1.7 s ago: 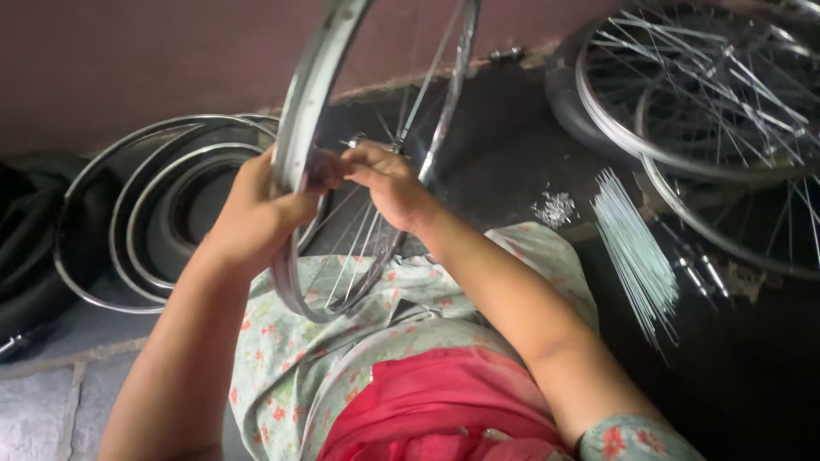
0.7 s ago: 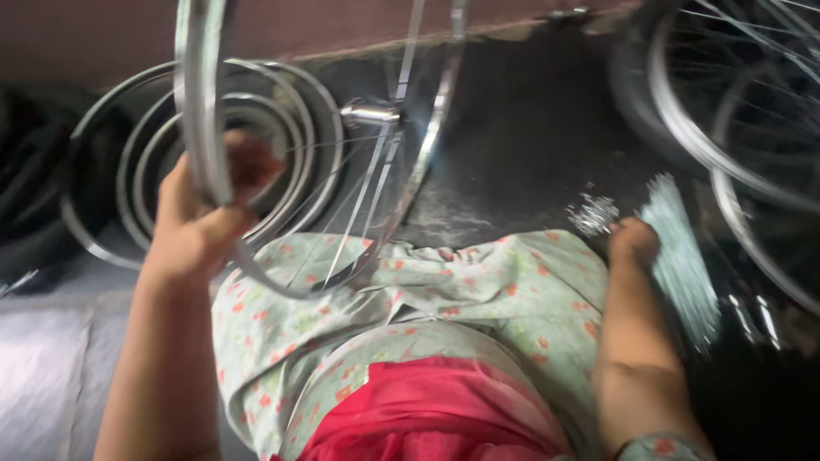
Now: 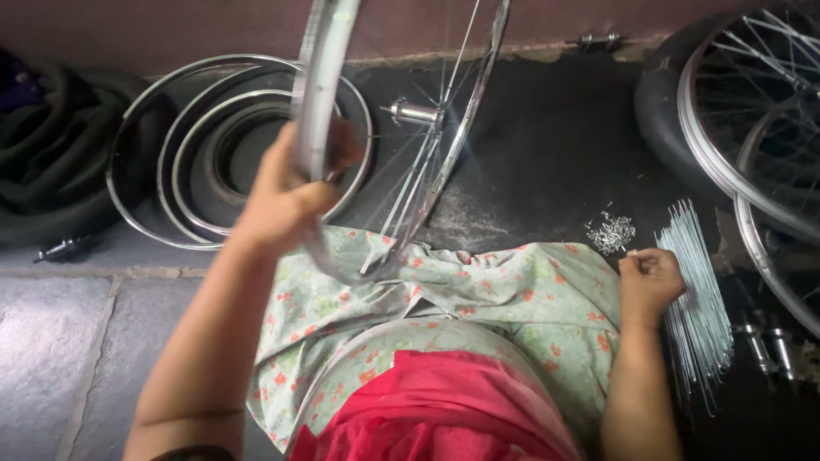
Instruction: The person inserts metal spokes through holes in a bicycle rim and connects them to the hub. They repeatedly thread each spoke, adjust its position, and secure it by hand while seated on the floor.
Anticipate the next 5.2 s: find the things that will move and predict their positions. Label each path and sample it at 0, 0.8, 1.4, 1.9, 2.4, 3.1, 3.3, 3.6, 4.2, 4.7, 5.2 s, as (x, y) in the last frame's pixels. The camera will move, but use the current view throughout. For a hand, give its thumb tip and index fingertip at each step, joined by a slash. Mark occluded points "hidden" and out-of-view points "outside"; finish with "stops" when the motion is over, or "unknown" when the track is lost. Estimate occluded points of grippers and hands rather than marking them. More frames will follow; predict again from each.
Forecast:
partly laced silver bicycle wheel: (400, 113) (372, 185) (415, 183) (423, 176) (415, 179) (413, 172) (414, 175) (408, 180) (398, 179) stops
small metal spoke nipple: (632, 254) hidden hidden hidden hidden hidden (533, 313) (478, 291) (454, 263) hidden hidden
left hand: (328, 197)/(339, 123) (397, 299)/(424, 283) (456, 292)/(457, 297) (461, 268)/(468, 269) (454, 267)/(456, 269) (458, 262)/(464, 260) (457, 259)/(463, 256) (449, 265)/(465, 260) (461, 245)/(474, 240) (453, 238)/(469, 235) (455, 240)/(471, 236)
right hand: (627, 254)/(637, 252) (409, 389)/(406, 383) (427, 400)/(421, 394) (442, 384)/(437, 378) (435, 381)/(429, 377) (481, 375)/(465, 365) (542, 334)/(538, 324) (491, 295)/(496, 294) (466, 272)/(459, 267) (461, 268)/(450, 266) (461, 265)/(453, 261)

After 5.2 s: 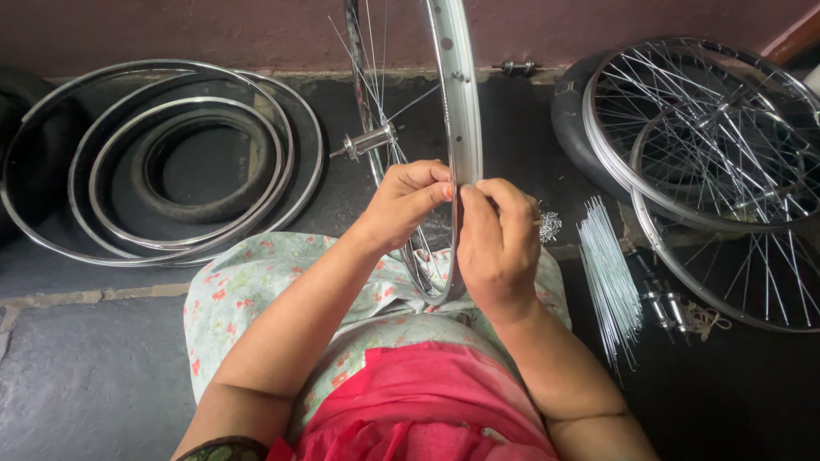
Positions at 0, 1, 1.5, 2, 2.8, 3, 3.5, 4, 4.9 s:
partly laced silver bicycle wheel: (410, 136) (412, 126) (407, 128) (403, 129) (411, 119) stops
right hand: (468, 195)/(469, 185) (471, 190)/(471, 180) (473, 219)/(460, 196) (465, 230)/(463, 199) (460, 250)/(492, 216) (460, 248)/(493, 214) (464, 248)/(491, 216) (464, 252)/(487, 223) (461, 245)/(480, 220)

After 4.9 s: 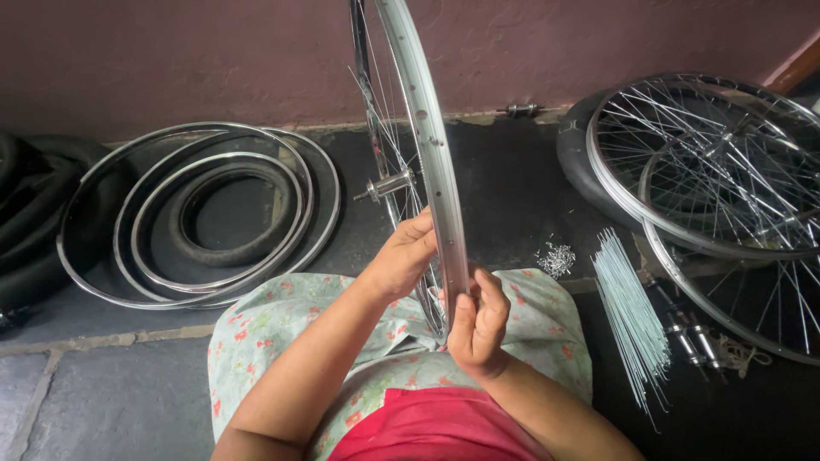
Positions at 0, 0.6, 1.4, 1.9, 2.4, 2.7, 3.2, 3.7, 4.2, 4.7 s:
partly laced silver bicycle wheel: (413, 177) (364, 175) (396, 160) (396, 165) (395, 163) (395, 166) (403, 162) (405, 166) (398, 151) (401, 115)
left hand: (443, 231)/(462, 233) (347, 260)/(338, 196) (291, 197)/(306, 139) (320, 241)/(326, 179) (326, 271)/(330, 212) (327, 285)/(322, 236) (367, 263)/(338, 206) (354, 240)/(360, 186) (346, 268)/(345, 220) (362, 230)/(353, 189)
right hand: (464, 299)/(481, 274) (405, 312)/(399, 300) (380, 254)/(368, 245) (396, 172)/(380, 145) (391, 154)/(412, 149) (391, 163)/(383, 149) (390, 180)/(388, 172) (401, 207)/(397, 192) (547, 230)/(547, 221) (556, 220)/(559, 218)

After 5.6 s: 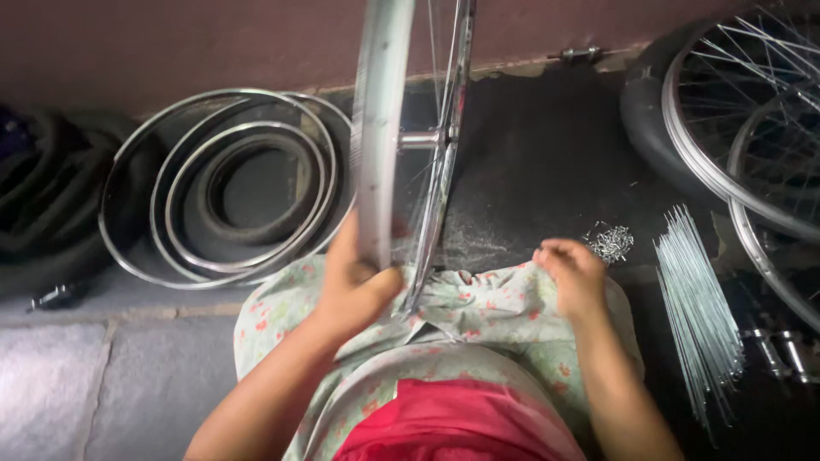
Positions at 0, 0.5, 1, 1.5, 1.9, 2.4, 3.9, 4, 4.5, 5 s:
partly laced silver bicycle wheel: (410, 138) (433, 157) (432, 184) (423, 177) (420, 181) (394, 184) (339, 217) stops
left hand: (391, 276)/(382, 202) (487, 282)/(467, 258) (477, 304)/(485, 282) (470, 284)/(477, 263) (489, 288)/(482, 289) (392, 264)/(408, 238) outside outside outside outside
right hand: (544, 256)/(546, 244) (462, 352)/(461, 347) (470, 374)/(466, 372) (462, 378)/(460, 372) (453, 385)/(449, 383) (411, 357)/(409, 353) (470, 214)/(484, 200) (470, 215)/(484, 199) (473, 213)/(486, 196) (454, 249)/(461, 250)

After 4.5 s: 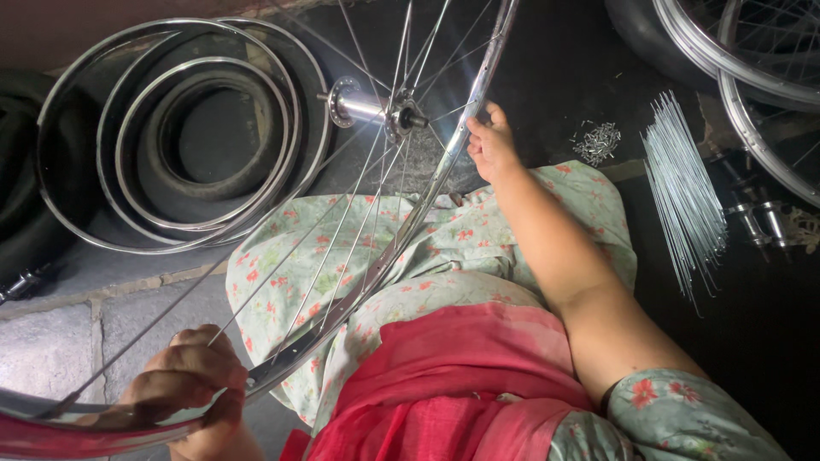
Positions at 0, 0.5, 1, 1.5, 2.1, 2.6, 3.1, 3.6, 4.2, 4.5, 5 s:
partly laced silver bicycle wheel: (333, 128) (328, 130) (327, 131) (329, 133) (337, 143) (339, 142) (336, 136) (337, 128) (347, 137) (348, 140) (358, 143)
left hand: (244, 387)/(202, 391) (252, 403)/(208, 402) (259, 412)/(218, 409) (267, 420)/(225, 419) (280, 429)/(246, 424) (295, 437)/(261, 425) (307, 410)/(275, 423) (312, 412)/(271, 419) (291, 394)/(251, 413) (294, 389)/(253, 402) (298, 379)/(259, 389)
right hand: (465, 117)/(476, 97) (449, 160)/(456, 161) (447, 164)/(449, 156) (446, 165)/(452, 159) (440, 209)/(432, 207) (438, 216)/(432, 211) (434, 207)/(432, 204) (429, 200)/(433, 201) (497, 70)/(503, 52) (495, 56)/(501, 42) (503, 54)/(510, 33)

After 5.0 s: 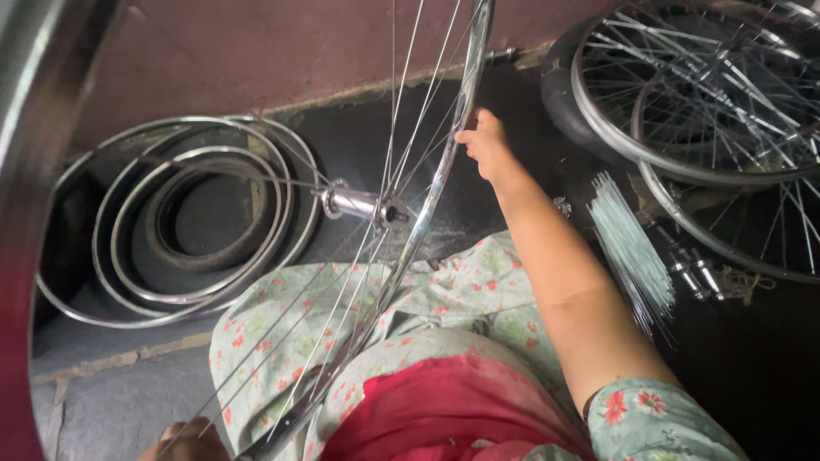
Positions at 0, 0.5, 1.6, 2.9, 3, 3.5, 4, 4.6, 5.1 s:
partly laced silver bicycle wheel: (320, 200) (316, 197) (314, 200) (332, 156) (335, 151) (343, 131) (387, 133) (332, 136) (341, 134)
left hand: (241, 437)/(194, 446) (240, 438)/(195, 441) outside (245, 278)/(232, 212) (257, 261)/(244, 193) (292, 212)/(276, 141) (406, 135)/(377, 69) (310, 134)/(279, 62) (329, 143)/(305, 77)
right hand: (454, 130)/(458, 115) (479, 71)/(480, 62) (428, 250)/(434, 247) (392, 270)/(394, 270) (390, 268)/(391, 268) (434, 226)/(427, 222) (504, 252)/(509, 241) (497, 286)/(491, 278) (389, 317)/(385, 309)

